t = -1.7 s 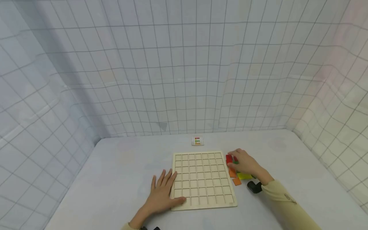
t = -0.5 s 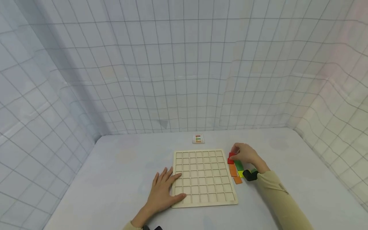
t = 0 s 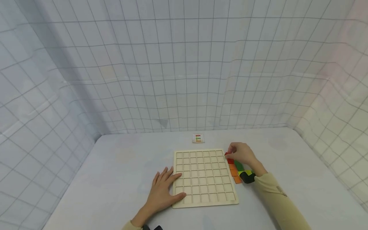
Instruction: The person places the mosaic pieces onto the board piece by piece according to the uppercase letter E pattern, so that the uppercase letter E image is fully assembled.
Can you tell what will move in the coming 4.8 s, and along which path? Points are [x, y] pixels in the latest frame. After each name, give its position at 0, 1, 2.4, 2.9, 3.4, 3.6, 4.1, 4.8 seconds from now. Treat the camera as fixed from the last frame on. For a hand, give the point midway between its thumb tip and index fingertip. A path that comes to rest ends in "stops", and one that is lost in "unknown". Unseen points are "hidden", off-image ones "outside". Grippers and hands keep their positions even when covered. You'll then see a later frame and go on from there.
red square tile: [228, 154] [194, 159] stops
right hand: [221, 156] [189, 159] [199, 163] [222, 160] stops

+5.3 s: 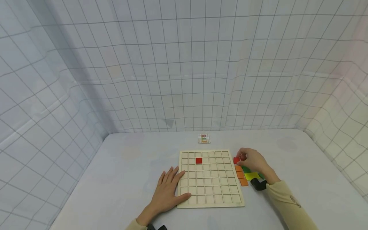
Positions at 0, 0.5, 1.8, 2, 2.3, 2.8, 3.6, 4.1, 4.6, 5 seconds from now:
red square tile: [236, 160] [236, 158] [206, 160] stops
right hand: [231, 161] [230, 159] [200, 159] [200, 159] [201, 159] [201, 160] [222, 157] [236, 159] stops

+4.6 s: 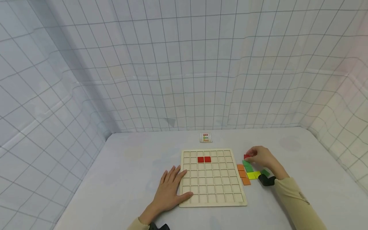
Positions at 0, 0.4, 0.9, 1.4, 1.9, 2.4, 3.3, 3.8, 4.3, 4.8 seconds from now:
red square tile: [247, 157] [247, 155] [236, 154] [217, 159] stops
yellow square tile: [251, 176] [251, 176] [251, 176] hidden hidden hidden [252, 176] [252, 176] [251, 173] [220, 167]
right hand: [240, 159] [239, 158] [228, 156] [211, 158] [210, 158] [212, 159] [243, 178] [245, 178] [244, 174] [215, 168]

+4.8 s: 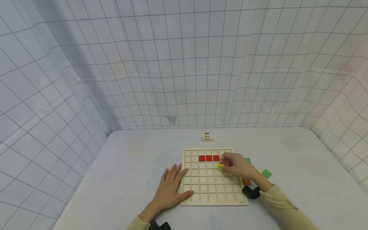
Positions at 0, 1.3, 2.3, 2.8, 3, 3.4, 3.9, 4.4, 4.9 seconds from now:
yellow square tile: [221, 166] [201, 164] stops
green square tile: [248, 160] [248, 160] [248, 160] [248, 160] [248, 160] [248, 159] [247, 157] [229, 158] [205, 169]
right hand: [216, 167] [198, 164] [204, 172] [230, 161] [236, 161] [240, 161] [239, 158] [222, 159] [201, 169]

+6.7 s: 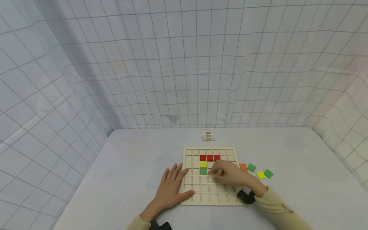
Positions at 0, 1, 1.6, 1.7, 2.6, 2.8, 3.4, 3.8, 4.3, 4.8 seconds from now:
green square tile: [252, 167] [252, 166] [249, 161] [245, 160] [211, 172] stops
right hand: [205, 175] [245, 169] [241, 163] [236, 162] [206, 172] [206, 171] [208, 171] [209, 173] [229, 172] [255, 171]

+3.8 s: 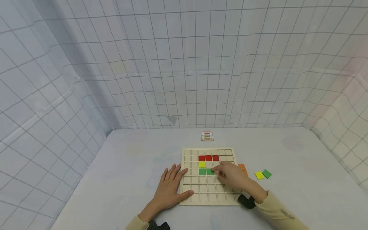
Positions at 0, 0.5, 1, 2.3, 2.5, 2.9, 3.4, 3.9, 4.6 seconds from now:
green square tile: [267, 174] [267, 174] [268, 171] [263, 167] [261, 166] [258, 165] [235, 164] [218, 172] [218, 171]
right hand: [208, 173] [227, 172] [254, 171] [254, 168] [256, 169] [251, 166] [231, 164] [213, 170] [214, 171]

